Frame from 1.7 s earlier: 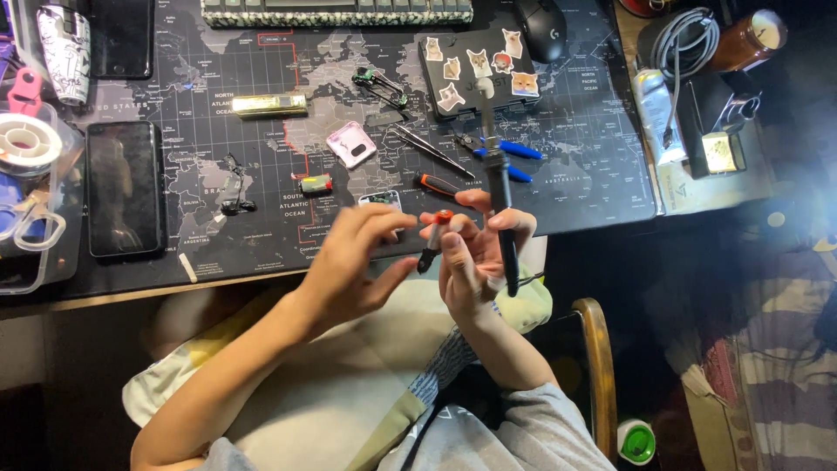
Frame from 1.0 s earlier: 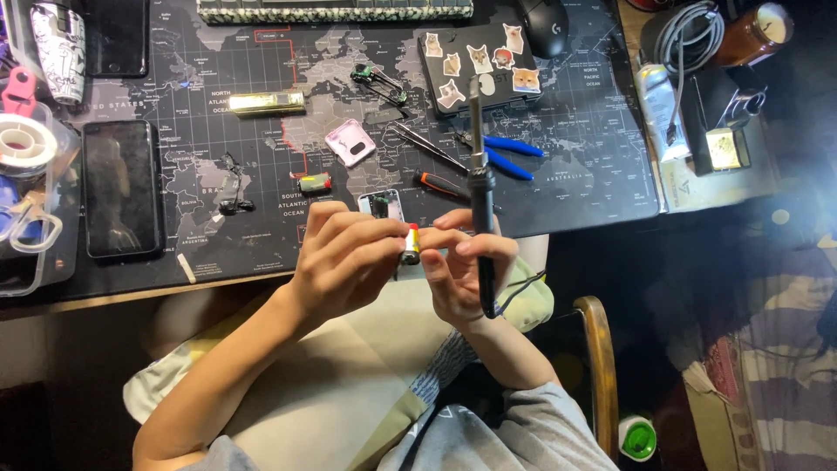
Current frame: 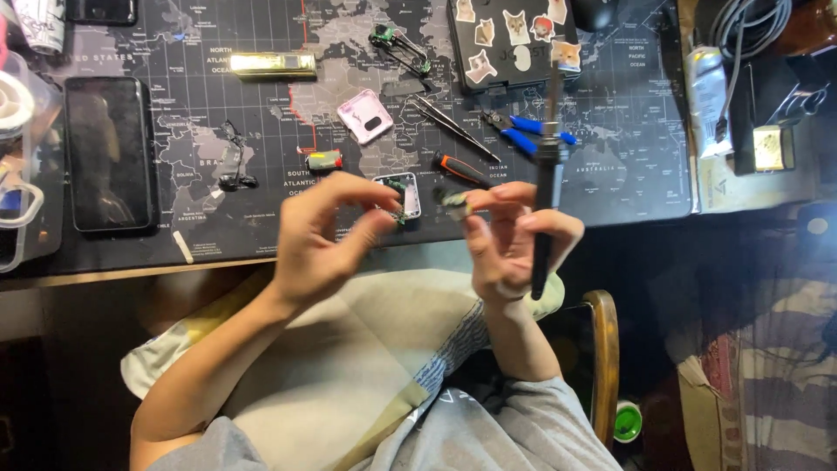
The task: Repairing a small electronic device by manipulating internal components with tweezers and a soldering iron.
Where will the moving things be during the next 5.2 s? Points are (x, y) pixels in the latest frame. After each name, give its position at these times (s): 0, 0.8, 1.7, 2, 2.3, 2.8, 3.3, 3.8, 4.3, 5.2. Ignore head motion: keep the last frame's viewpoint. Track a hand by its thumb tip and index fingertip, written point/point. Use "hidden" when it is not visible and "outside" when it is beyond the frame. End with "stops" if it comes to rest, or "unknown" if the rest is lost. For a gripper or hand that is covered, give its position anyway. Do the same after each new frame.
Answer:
black soldering iron: (548, 170) (502, 169) (430, 119) (419, 113) stops
small circuit board with yellow part: (454, 199) (437, 175) (388, 165) (393, 174) stops
left hand: (396, 211)/(397, 199) (380, 178)/(394, 163) (351, 186)/(366, 148) (372, 183)/(393, 161) (372, 196)/(392, 175) (379, 190)/(396, 173) (382, 195)/(382, 185) (380, 191)/(384, 191) (381, 188)/(381, 186) (384, 196)/(389, 173)
right hand: (466, 217)/(523, 223) (444, 191)/(466, 205) (409, 164)/(417, 164) (408, 171)/(418, 170) (405, 171)/(415, 158) stops

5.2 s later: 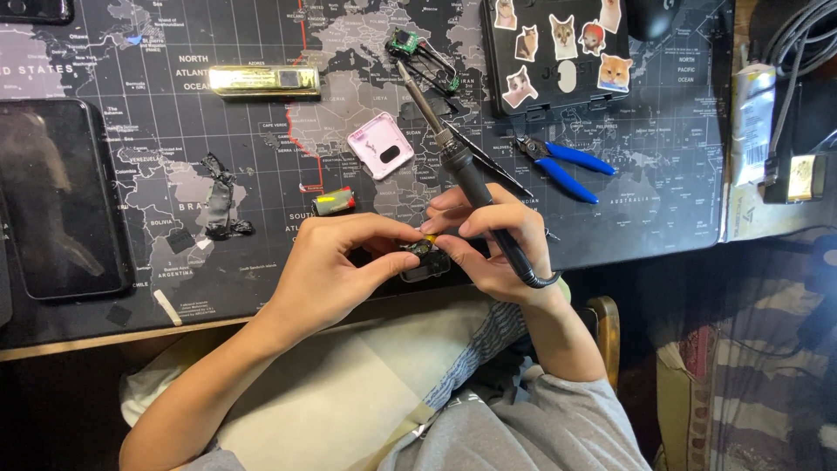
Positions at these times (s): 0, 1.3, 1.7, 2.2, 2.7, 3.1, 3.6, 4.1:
black soldering iron: (460, 165) (582, 270) (562, 252) (546, 241) (543, 225) (535, 223) stops
right hand: (435, 237)/(459, 229) (601, 269)/(598, 250) (558, 238)/(557, 242) (539, 223)/(543, 235) (528, 216)/(521, 223) (520, 212)/(513, 217) stops

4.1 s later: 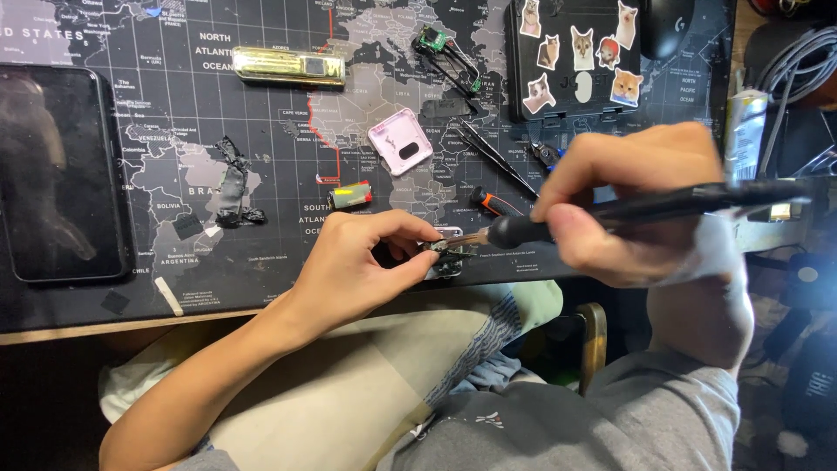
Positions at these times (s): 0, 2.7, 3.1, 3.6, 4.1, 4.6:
black soldering iron: (556, 225) outside outside stops
small circuit board with yellow part: (441, 245) (349, 192) stops
black computer mouse: (666, 25) (666, 25) (666, 25) (666, 25) (666, 25) (663, 58)
right hand: (558, 215)/(550, 217) outside (774, 253)/(805, 232) (678, 105)/(724, 63) (660, 48)/(675, 1) (628, 52)/(656, 32)

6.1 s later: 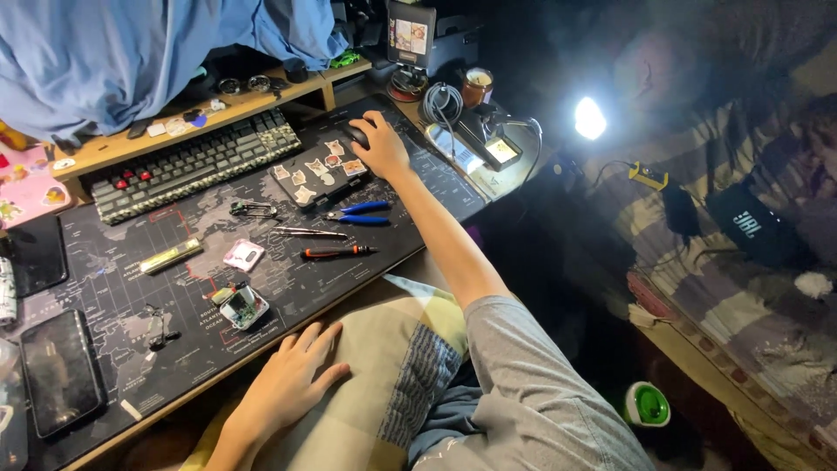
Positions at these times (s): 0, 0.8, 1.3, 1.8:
left hand: (346, 366)/(339, 322) (355, 360)/(350, 319) (396, 338)/(386, 308) (421, 290)/(415, 278)
right hand: (354, 142)/(352, 123) (347, 142)/(345, 124) (346, 139)/(341, 121) (334, 178)/(337, 150)

